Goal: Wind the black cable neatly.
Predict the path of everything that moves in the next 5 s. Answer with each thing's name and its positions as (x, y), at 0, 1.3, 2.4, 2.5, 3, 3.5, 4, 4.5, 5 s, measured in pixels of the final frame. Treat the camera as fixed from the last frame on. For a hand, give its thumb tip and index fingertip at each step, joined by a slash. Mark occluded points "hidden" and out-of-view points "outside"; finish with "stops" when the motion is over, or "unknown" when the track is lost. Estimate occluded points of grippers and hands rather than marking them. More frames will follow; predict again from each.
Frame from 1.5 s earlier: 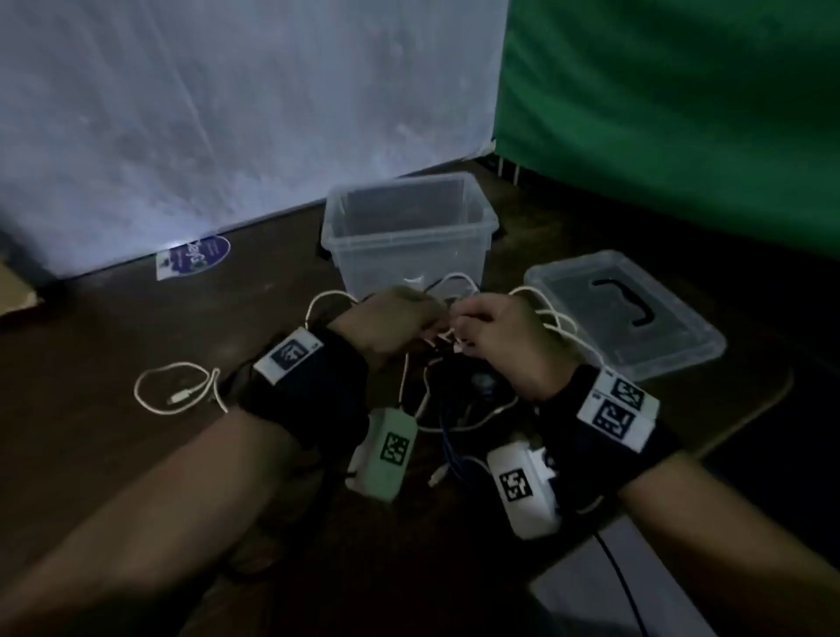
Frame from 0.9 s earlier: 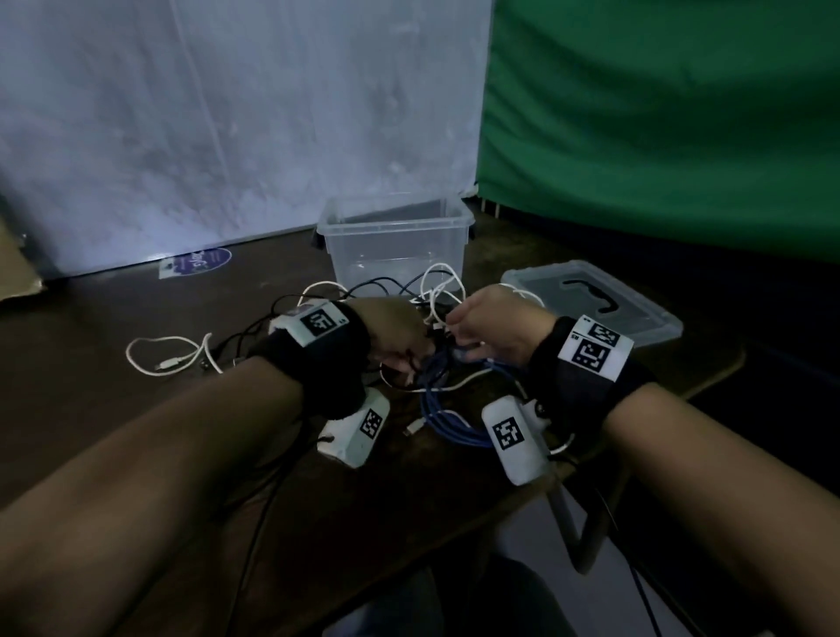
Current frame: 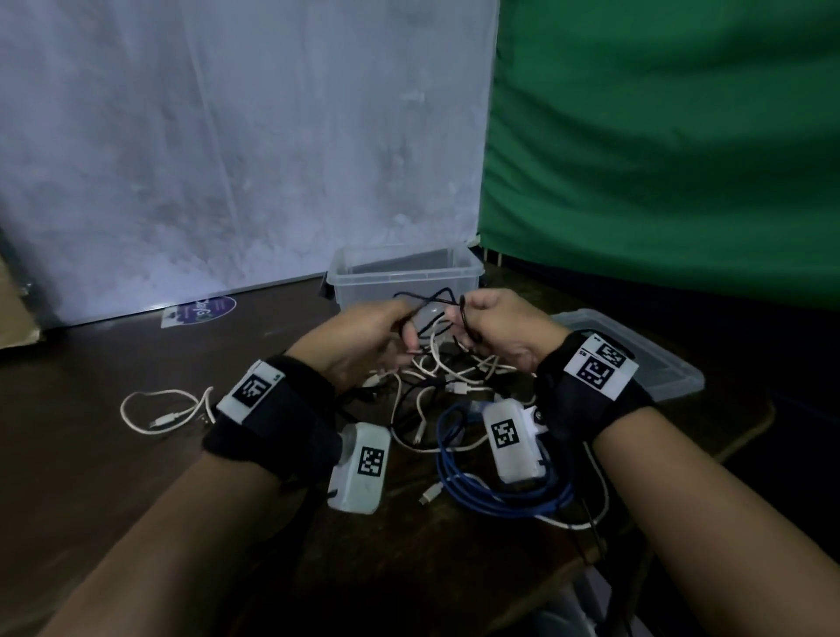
black USB cable: (434, 313) (406, 296) (439, 285) (439, 287) (432, 275) (439, 291) (437, 315) (415, 303) (392, 285)
left hand: (415, 305)/(418, 338) (387, 286)/(393, 281) (456, 248)/(453, 265) (448, 256)/(447, 273) (413, 263)/(438, 251) (409, 256)/(412, 279) (419, 311)/(423, 313) (406, 270)/(405, 292) (355, 249)/(355, 267)
right hand: (445, 309)/(444, 314) (446, 292)/(448, 284) (480, 276)/(487, 283) (489, 270)/(493, 279) (473, 309)/(483, 301) (487, 307)/(495, 286) (457, 287)/(473, 272) (458, 276)/(458, 273) (467, 261)/(460, 270)

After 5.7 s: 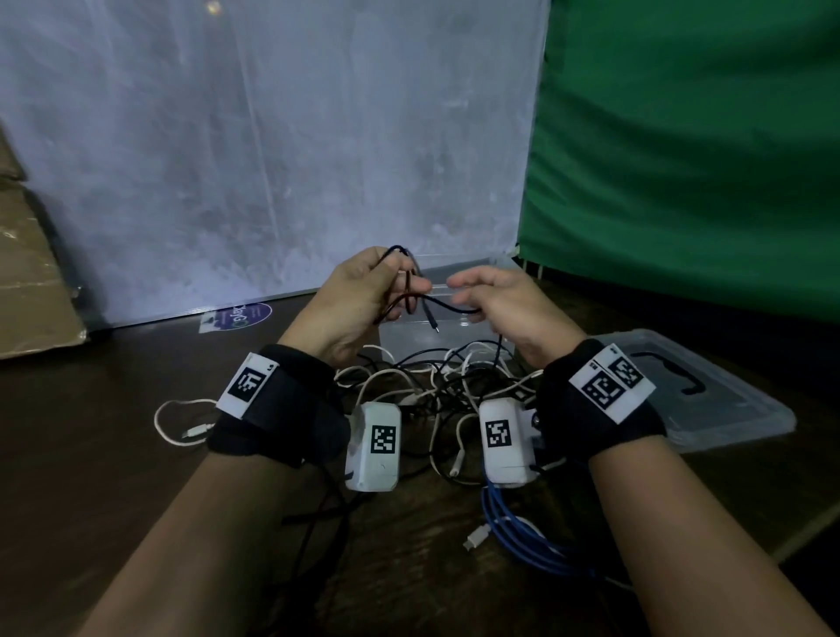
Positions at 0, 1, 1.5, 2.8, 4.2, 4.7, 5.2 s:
black USB cable: (417, 292) (435, 286) (466, 282) (504, 322) (496, 285) (490, 254) (462, 280)
left hand: (397, 253)/(411, 265) (432, 269)/(417, 291) (437, 294)/(449, 297) (487, 382)/(489, 390) (464, 294)/(468, 295) (443, 305)/(455, 316) (436, 284)/(435, 297)
right hand: (460, 294)/(443, 281) (487, 248)/(466, 260) (531, 238)/(518, 246) (552, 231)/(531, 232) (520, 276)/(514, 297) (532, 212)/(522, 247) (476, 247)/(465, 270)

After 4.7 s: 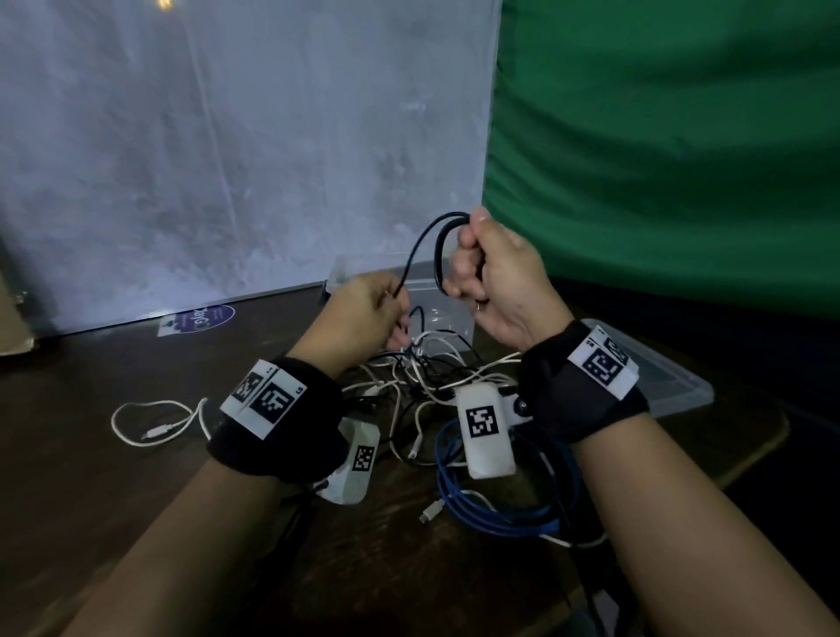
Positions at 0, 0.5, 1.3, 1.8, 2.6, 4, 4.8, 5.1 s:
black USB cable: (437, 250) (414, 275) (407, 293) (431, 278) (480, 247) (482, 221) (466, 213) (442, 248)
white USB cable: hidden hidden hidden (360, 311) (391, 365) (422, 324) (450, 361) (441, 305)
left hand: (398, 299)/(408, 308) (390, 279)/(389, 292) (398, 319)/(382, 325) (344, 302)/(342, 306) (390, 328)/(377, 342) (374, 348)/(369, 367) (465, 329)/(464, 335) (409, 252)/(409, 267)
right hand: (473, 211)/(463, 242) (427, 244)/(417, 265) (432, 253)/(423, 280) (468, 247)/(466, 268) (511, 194)/(500, 206) (517, 185)/(511, 211) (509, 186)/(498, 212) (473, 258)/(477, 284)

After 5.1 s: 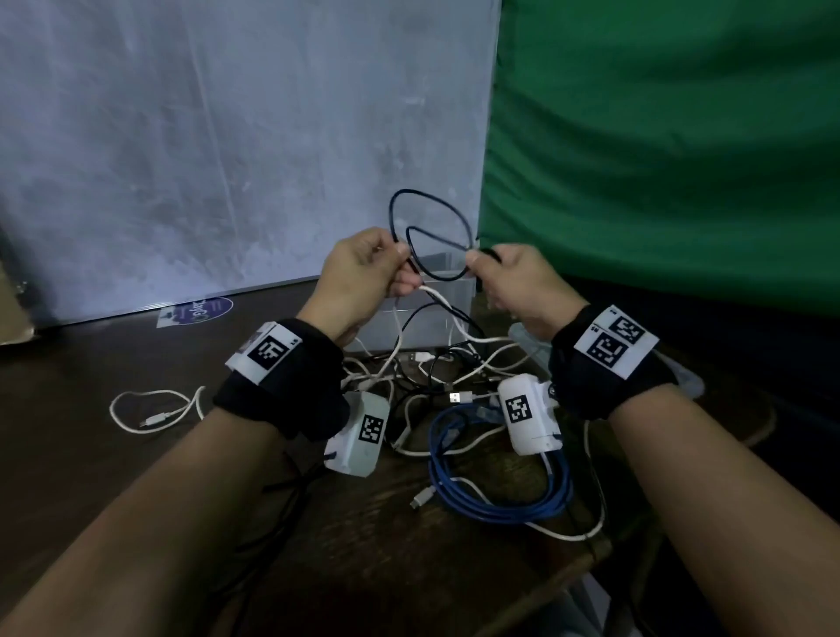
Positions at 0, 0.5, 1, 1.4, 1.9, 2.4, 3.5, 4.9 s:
black USB cable: (436, 240) (416, 252) (461, 245) (461, 250) (516, 222) (507, 225) (441, 283) (516, 262)
white USB cable: (433, 296) (425, 296) (423, 277) (426, 294) (401, 336) (424, 402) stops
left hand: (403, 244)/(403, 258) (383, 225)/(389, 235) (414, 273)/(423, 278) (423, 294)/(435, 280) (362, 364)/(363, 360) (426, 341)/(423, 322) (417, 286)/(412, 277) (425, 318)/(424, 323)
right hand: (466, 251)/(471, 276) (433, 291)/(450, 304) (432, 277)/(437, 288) (434, 282)/(454, 293) (489, 233)/(494, 247) (475, 236)/(477, 256) (446, 255)/(471, 288) (516, 211)/(508, 223)

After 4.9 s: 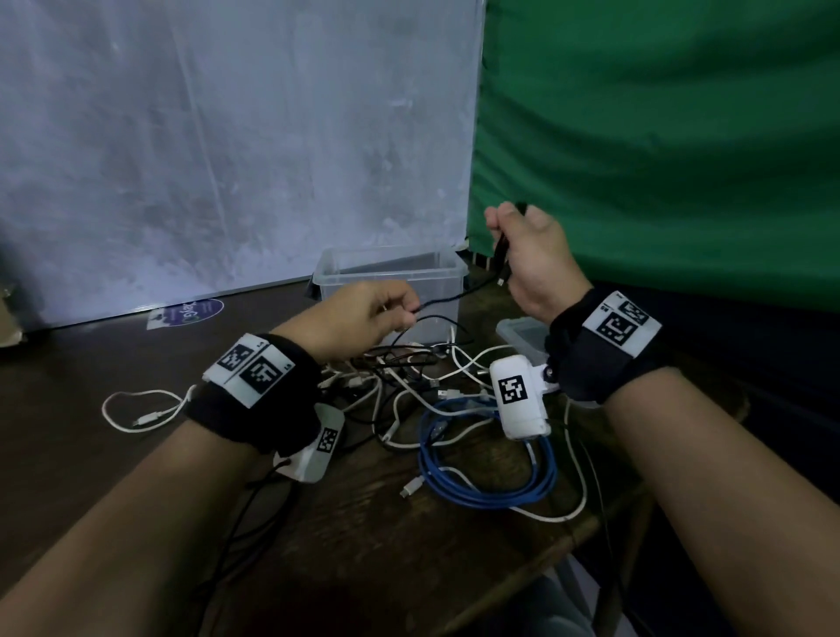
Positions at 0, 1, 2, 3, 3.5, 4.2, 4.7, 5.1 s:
black USB cable: (499, 259) (490, 237) (459, 243) (453, 268) (442, 283) (439, 287) (447, 278) (443, 291)
left hand: (412, 314)/(412, 319) (433, 319)/(435, 326) (416, 287)/(413, 302) (426, 279)/(431, 295) (439, 274)/(443, 276) (381, 232)/(385, 240) (399, 242)/(403, 251) (399, 252)/(405, 258)
right hand: (498, 210)/(490, 221) (499, 185)/(479, 199) (474, 198)/(466, 231) (451, 244)/(455, 275) (435, 240)/(442, 266) (437, 258)/(446, 279) (451, 279)/(454, 271) (441, 310)/(439, 281)

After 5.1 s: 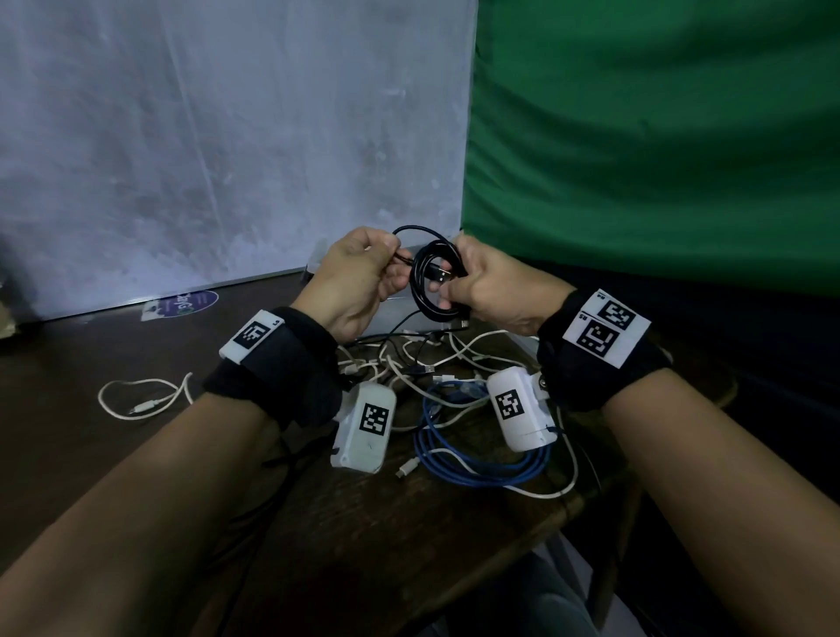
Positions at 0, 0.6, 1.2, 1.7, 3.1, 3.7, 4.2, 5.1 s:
black USB cable: (437, 276) (431, 267) (437, 279) (450, 275) (436, 273) (433, 274) (429, 280) (417, 319)
left hand: (393, 237)/(399, 242) (431, 253)/(416, 249) (439, 278)/(439, 290) (429, 315)/(429, 315) (426, 262)/(408, 251) (422, 252)/(429, 264) (408, 250)/(435, 272) (425, 277)/(415, 315)
right hand: (435, 294)/(433, 266) (421, 269)/(424, 260) (440, 261)/(431, 258) (455, 255)/(450, 254) (447, 255)/(441, 263) (441, 256)/(426, 257) (437, 255)/(418, 254) (451, 277)/(445, 281)

